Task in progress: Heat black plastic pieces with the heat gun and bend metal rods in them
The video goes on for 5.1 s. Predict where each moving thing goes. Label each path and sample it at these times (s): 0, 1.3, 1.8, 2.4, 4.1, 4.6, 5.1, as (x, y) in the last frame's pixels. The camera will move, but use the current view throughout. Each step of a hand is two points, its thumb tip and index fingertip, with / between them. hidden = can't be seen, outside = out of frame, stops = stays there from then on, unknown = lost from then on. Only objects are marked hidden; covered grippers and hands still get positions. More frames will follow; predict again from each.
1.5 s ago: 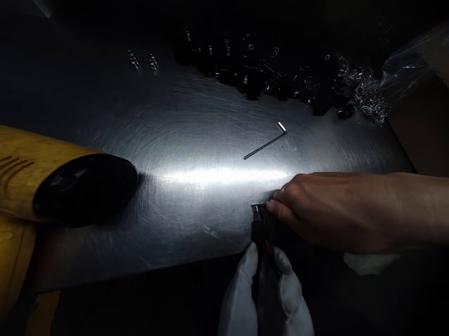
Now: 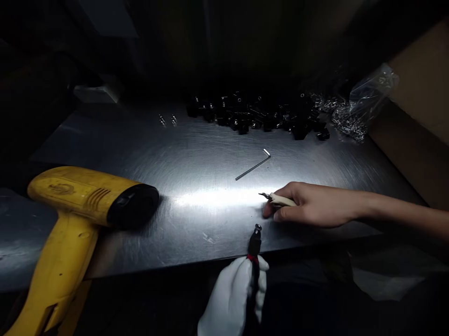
red and black pliers: (253, 257) hidden (257, 252) (257, 251) (260, 255) (259, 257) (273, 254)
cream-handled pliers: (279, 200) (281, 226) (275, 210) (278, 218) hidden hidden (389, 245)
small metal rod: (258, 227) hidden (258, 221) hidden (268, 230) (267, 230) (289, 230)
right hand: (274, 217)/(272, 222) (285, 228)/(270, 233) (278, 215)/(270, 219) (279, 221)/(273, 225) unknown

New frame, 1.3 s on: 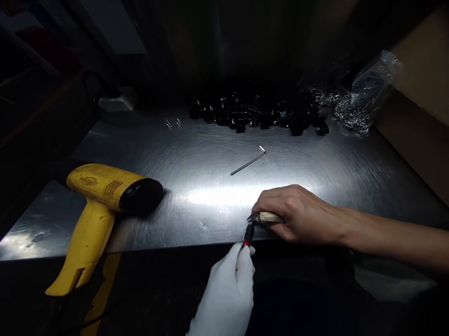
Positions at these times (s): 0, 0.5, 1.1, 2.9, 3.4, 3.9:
red and black pliers: hidden (248, 241) (248, 241) (250, 244) (250, 246) (261, 243)
cream-handled pliers: (267, 217) (263, 203) (266, 210) hidden hidden (375, 237)
small metal rod: hidden (250, 213) hidden (260, 222) (259, 222) (279, 223)
right hand: (271, 219)/(256, 223) (266, 207)/(258, 210) (267, 213)/(260, 216) unknown

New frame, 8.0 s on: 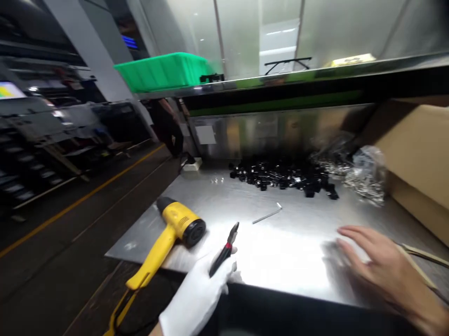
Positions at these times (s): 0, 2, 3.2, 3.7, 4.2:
red and black pliers: (228, 246) (295, 215) hidden hidden (301, 248)
black plastic piece with metal rod: hidden (288, 196) hidden hidden (275, 236)
right hand: (336, 244)/(333, 233) (290, 220)/(293, 229) unknown

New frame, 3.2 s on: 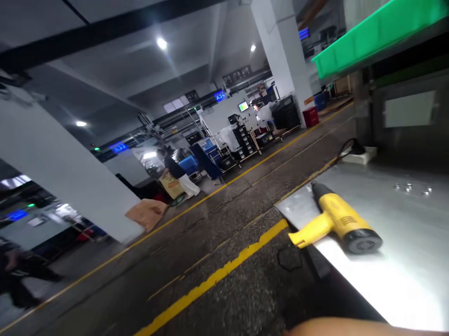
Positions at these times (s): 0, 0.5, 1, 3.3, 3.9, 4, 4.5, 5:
yellow heat gun: (338, 217) (338, 217) (338, 217) (384, 226) (420, 221) (422, 221) (421, 225) (426, 224)

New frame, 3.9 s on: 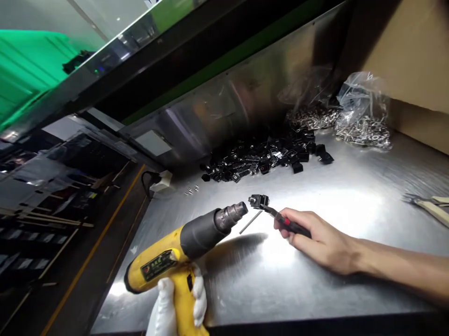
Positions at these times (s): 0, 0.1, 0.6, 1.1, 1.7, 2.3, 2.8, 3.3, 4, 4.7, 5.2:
right hand: (290, 236)/(286, 239) (291, 236)/(287, 238) (291, 237)/(280, 230) (292, 237)/(280, 227) stops

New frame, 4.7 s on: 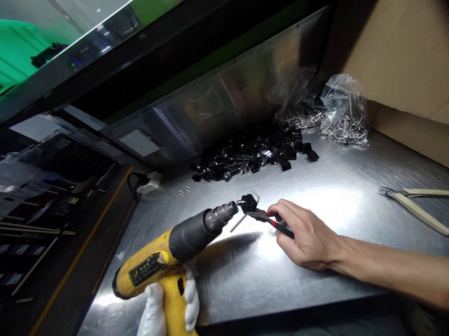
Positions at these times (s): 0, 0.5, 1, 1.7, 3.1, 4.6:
yellow heat gun: (162, 259) (163, 258) (164, 258) (168, 258) (166, 266) (166, 267)
red and black pliers: (273, 221) (273, 221) (273, 220) (275, 216) (277, 215) (267, 214)
black plastic piece with metal rod: (249, 203) (249, 203) (250, 203) (254, 196) (259, 193) (258, 198)
right hand: (283, 234)/(269, 220) (283, 234)/(269, 221) (282, 232)/(269, 220) (282, 230)/(274, 226) (279, 225)/(272, 209) (268, 228)/(267, 210)

